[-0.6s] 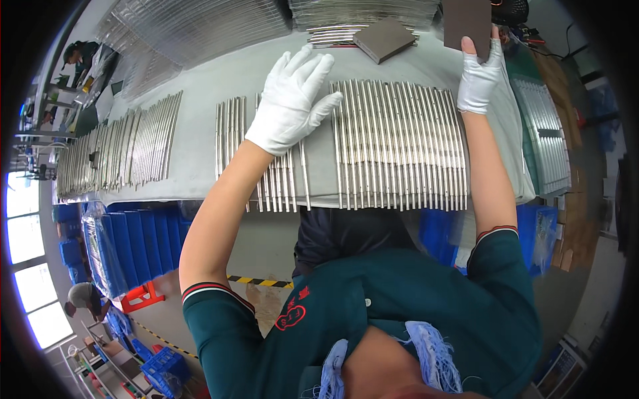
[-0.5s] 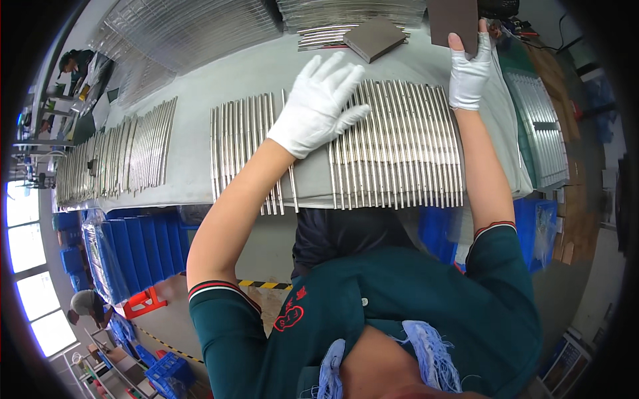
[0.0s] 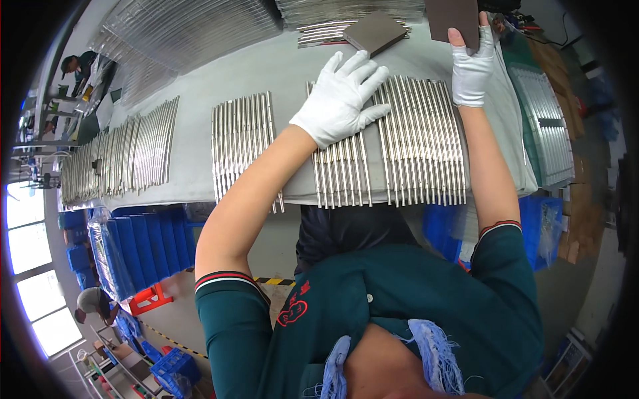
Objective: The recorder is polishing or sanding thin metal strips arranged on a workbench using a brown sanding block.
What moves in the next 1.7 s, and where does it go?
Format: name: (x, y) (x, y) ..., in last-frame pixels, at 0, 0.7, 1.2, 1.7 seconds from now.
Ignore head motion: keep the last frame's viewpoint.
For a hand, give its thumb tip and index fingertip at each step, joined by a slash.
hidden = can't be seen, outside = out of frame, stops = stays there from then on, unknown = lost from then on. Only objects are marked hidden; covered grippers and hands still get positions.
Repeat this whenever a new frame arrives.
brown sanding block: (452, 20) (439, 20) (439, 23) (449, 23)
bunch of thin metal strips: (338, 148) (348, 146) (325, 142) (325, 142)
bunch of thin metal strips: (401, 142) (396, 145) (401, 147) (371, 148)
left hand: (388, 109)/(384, 70) (415, 115)/(412, 75) (425, 109)/(422, 70) (423, 115)/(417, 78)
right hand: (451, 30)/(479, 16) (439, 33)/(466, 15) (431, 39)/(472, 15) (441, 36)/(485, 14)

